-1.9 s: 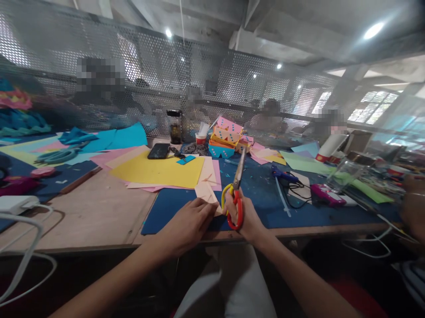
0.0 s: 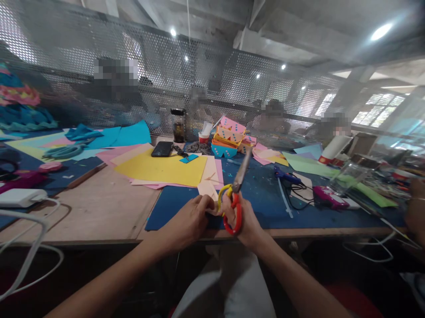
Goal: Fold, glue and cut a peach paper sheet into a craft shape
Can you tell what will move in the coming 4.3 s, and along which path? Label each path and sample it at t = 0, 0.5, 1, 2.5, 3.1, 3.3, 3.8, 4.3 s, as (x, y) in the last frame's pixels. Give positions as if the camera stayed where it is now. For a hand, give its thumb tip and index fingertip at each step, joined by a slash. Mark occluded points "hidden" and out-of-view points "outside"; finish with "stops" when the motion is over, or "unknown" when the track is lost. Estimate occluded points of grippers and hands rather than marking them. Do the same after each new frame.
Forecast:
scissors with red and yellow handles: (234, 190) (235, 189) (239, 188) hidden (260, 175) stops
folded peach paper: (212, 201) (212, 200) (214, 201) (215, 200) (211, 197) (214, 191) (220, 182) (220, 181)
left hand: (202, 218)/(213, 213) (200, 219)/(213, 212) (200, 219)/(214, 211) (201, 213)/(221, 203) (204, 178)/(210, 177) (204, 176)/(208, 175) (202, 168)/(206, 166) (207, 174)/(207, 165)

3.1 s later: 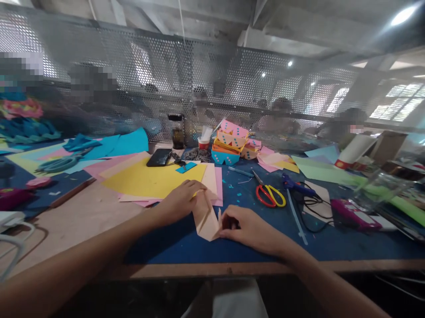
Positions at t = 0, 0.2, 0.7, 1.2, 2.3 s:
folded peach paper: (207, 218) (210, 211) (216, 202) (217, 199) (217, 193)
left hand: (199, 194)/(207, 191) (199, 191)/(205, 189) (197, 182)/(202, 179) (201, 191)/(203, 179) (207, 196)/(208, 195)
right hand: (221, 235)/(222, 229) (226, 221)/(226, 216) (238, 204)/(238, 202) (243, 199)/(242, 196) (223, 198)/(223, 194)

